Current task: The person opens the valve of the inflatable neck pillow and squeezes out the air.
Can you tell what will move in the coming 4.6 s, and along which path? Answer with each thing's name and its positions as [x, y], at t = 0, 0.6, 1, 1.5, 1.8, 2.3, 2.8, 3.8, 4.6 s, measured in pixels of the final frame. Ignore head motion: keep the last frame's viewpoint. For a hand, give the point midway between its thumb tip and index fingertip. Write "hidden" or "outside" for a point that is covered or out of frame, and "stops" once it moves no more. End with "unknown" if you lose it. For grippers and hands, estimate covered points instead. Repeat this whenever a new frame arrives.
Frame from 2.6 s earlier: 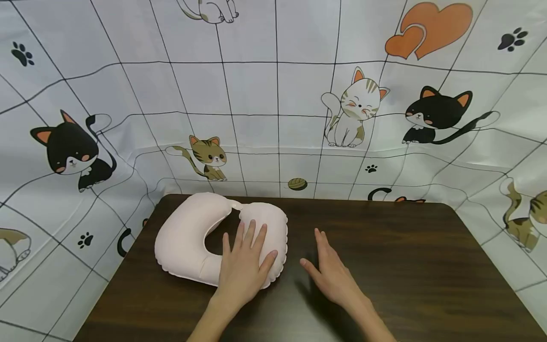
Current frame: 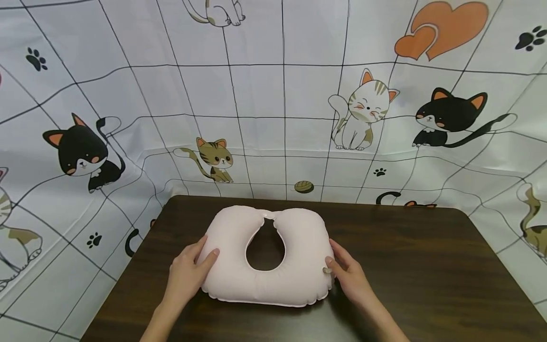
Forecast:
pink inflatable neck pillow: [266, 282] [285, 287] [295, 291] [303, 290] [307, 285] [309, 280] stops
left hand: [209, 241] [229, 246] [238, 247] [246, 247] [250, 244] [253, 240] [269, 238] [277, 241] [276, 241]
right hand: [323, 248] [346, 255] [358, 261] [366, 258] [369, 255] [374, 249] [371, 260] [372, 261] [378, 257]

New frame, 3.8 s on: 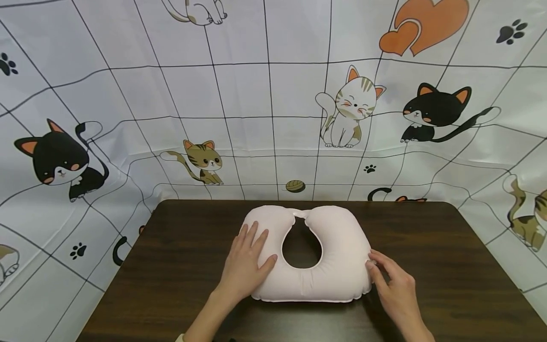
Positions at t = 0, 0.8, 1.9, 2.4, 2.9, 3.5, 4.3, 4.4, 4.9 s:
left hand: [268, 242] [267, 243] [285, 213] [283, 218] [282, 211] [280, 218] [271, 210] [269, 211] [274, 228]
right hand: [364, 259] [370, 255] [314, 213] [313, 218] [319, 211] [321, 222] [326, 220] [327, 220] [325, 233]

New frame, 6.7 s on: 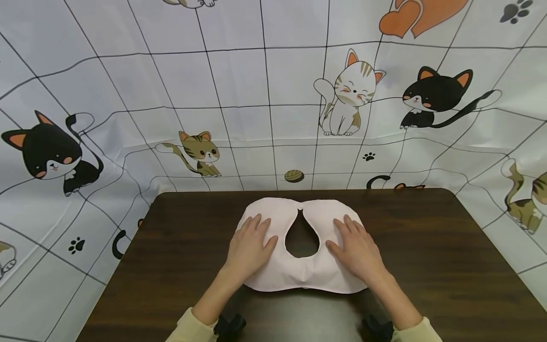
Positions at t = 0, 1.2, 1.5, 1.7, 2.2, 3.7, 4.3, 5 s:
left hand: [269, 228] [271, 238] [270, 240] [271, 242] [269, 244] [270, 251] [274, 255] [276, 259]
right hand: [329, 231] [332, 239] [331, 240] [331, 241] [332, 242] [332, 249] [326, 258] [327, 262]

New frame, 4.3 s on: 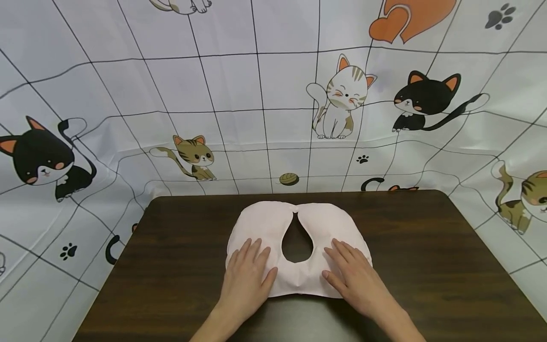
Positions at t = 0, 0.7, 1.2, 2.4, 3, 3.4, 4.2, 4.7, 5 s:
left hand: [269, 258] [270, 262] [269, 264] [280, 269] [280, 275] [281, 273] [276, 210] [276, 204] [278, 210]
right hand: [321, 260] [322, 265] [323, 265] [315, 274] [310, 280] [310, 277] [315, 218] [311, 203] [310, 210]

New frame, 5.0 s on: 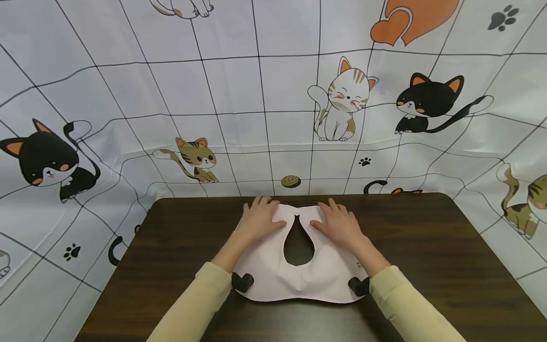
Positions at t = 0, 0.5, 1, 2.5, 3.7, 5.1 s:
left hand: [279, 212] [277, 217] [277, 218] [270, 226] [265, 230] [264, 241]
right hand: [312, 212] [312, 217] [314, 218] [320, 230] [322, 231] [323, 240]

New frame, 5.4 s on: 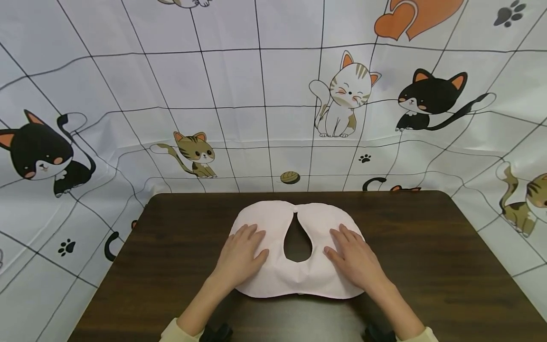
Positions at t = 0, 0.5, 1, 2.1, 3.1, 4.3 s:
left hand: [263, 241] [263, 250] [264, 251] [269, 265] [268, 268] [284, 276]
right hand: [325, 240] [323, 245] [323, 247] [323, 251] [322, 261] [311, 276]

